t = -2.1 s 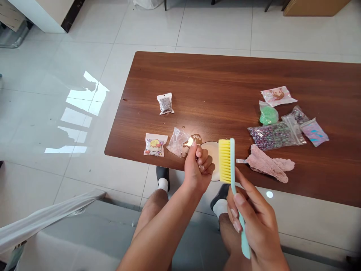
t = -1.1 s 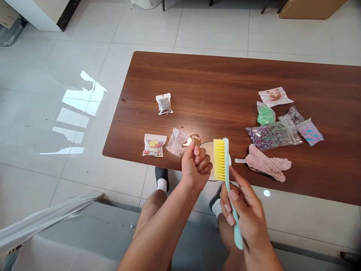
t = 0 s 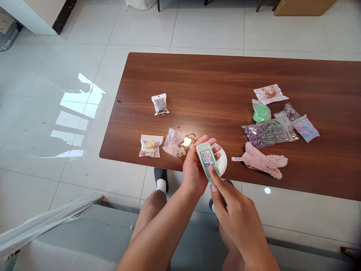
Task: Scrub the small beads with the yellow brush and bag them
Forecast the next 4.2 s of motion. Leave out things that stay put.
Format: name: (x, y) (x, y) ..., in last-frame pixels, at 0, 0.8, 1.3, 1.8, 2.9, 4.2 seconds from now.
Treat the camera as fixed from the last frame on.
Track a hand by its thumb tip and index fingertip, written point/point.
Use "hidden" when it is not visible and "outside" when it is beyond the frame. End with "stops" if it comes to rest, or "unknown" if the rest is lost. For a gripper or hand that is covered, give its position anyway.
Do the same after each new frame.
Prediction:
mint brush with yellow bristles: (213, 175) (214, 169) (248, 154) (236, 142) stops
pink cloth: (263, 161) (263, 161) (263, 161) (263, 161) (257, 156) (243, 176)
handful of small pale pink beads: hidden (202, 158) hidden hidden (193, 157) (229, 166)
left hand: (194, 142)/(205, 137) (199, 145)/(205, 142) (196, 147)/(193, 162) (197, 146)/(195, 162) (191, 144)/(192, 147) (219, 156)/(245, 153)
right hand: (216, 189)/(209, 167) (218, 177)/(218, 157) (237, 162)/(250, 145) (236, 154)/(239, 154) (252, 159)/(255, 155) (268, 178)/(246, 178)

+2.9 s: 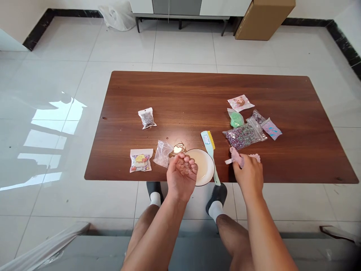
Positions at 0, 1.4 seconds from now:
pink cloth: (239, 158) (228, 178)
handful of small pale pink beads: (183, 167) (214, 172)
left hand: (181, 155)/(181, 157) (205, 163)/(225, 158)
right hand: (236, 161)/(237, 157) (247, 177)/(231, 180)

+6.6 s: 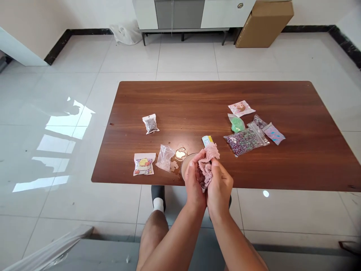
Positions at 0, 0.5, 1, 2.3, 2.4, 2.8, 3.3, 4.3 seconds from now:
pink cloth: (207, 163) (198, 159) (198, 166) (209, 171) (214, 171) (220, 169) (211, 169) (253, 168)
right hand: (214, 160)/(205, 161) (191, 170)/(191, 167) (217, 164)/(211, 166) (234, 169)/(226, 158) (237, 165)/(231, 156) (240, 160)/(230, 156) (242, 164)/(232, 159) (265, 158)/(262, 168)

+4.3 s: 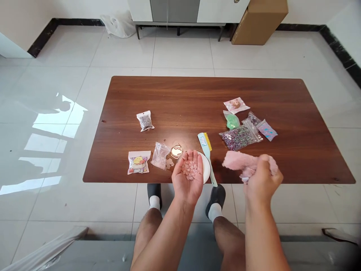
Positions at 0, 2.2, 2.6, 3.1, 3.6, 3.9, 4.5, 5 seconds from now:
pink cloth: (247, 163) (236, 155) stops
small clear zip bag: (160, 155) (160, 155) (162, 153) (156, 150) (186, 172) (201, 181) (204, 187) (195, 177)
handful of small pale pink beads: (190, 170) (205, 182) (209, 174) (215, 174) (222, 175) (224, 176) (232, 177) (223, 168)
left hand: (184, 158)/(184, 154) (187, 174)/(183, 167) (168, 160)/(151, 145) (158, 151)/(155, 143) (197, 181)/(190, 159) (210, 189)/(206, 174) (210, 193)/(211, 179) (201, 183)/(200, 170)
right hand: (258, 154)/(256, 164) (209, 168)/(207, 159) (212, 166)/(211, 158) (219, 165)/(218, 159) (226, 165)/(227, 158) (230, 165)/(230, 160) (244, 167)/(238, 164) (235, 154)/(229, 159)

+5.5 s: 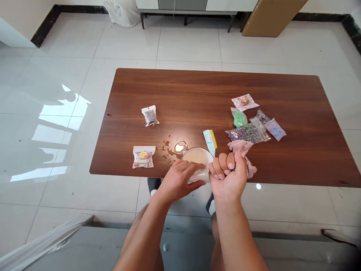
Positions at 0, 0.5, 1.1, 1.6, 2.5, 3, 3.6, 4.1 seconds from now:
small clear zip bag: (200, 175) (203, 176) (203, 175) (205, 175) (205, 174) (162, 151) (161, 148) (166, 147)
left hand: (204, 182)/(204, 168) (207, 182)/(209, 169) (209, 180)/(209, 168) (210, 180)/(209, 168) (210, 179)/(207, 165) (168, 155)/(154, 141) (164, 150)/(154, 138) (181, 160)/(182, 158)
right hand: (236, 149)/(231, 169) (241, 151)/(232, 169) (239, 159)/(234, 148) (238, 165)/(236, 162) (236, 170)/(232, 164) (235, 162)/(232, 158) (219, 163)/(216, 161) (219, 166)/(215, 164)

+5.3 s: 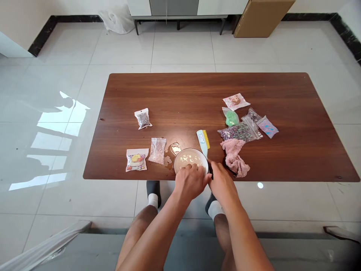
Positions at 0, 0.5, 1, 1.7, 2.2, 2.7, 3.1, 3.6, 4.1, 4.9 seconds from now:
mint brush with yellow bristles: (205, 149) (205, 149) (205, 149) (210, 153) (216, 152) (207, 163) (190, 172) (197, 177) stops
left hand: (209, 175)/(200, 175) (208, 172)/(200, 177) (205, 167)/(199, 173) (203, 158)/(199, 170) (189, 148)/(192, 153) (184, 147)/(190, 140) (169, 146)/(183, 141) (182, 148)/(196, 148) (178, 149)/(196, 145) (178, 149)/(194, 143)
right hand: (212, 175)/(207, 161) (208, 171)/(206, 161) (208, 168)/(208, 156) (213, 167)/(209, 161) (218, 162)/(218, 154) (212, 181)/(208, 165) (200, 190)/(192, 175) (199, 185)/(196, 165) (199, 182)/(195, 164) (197, 182)/(195, 163)

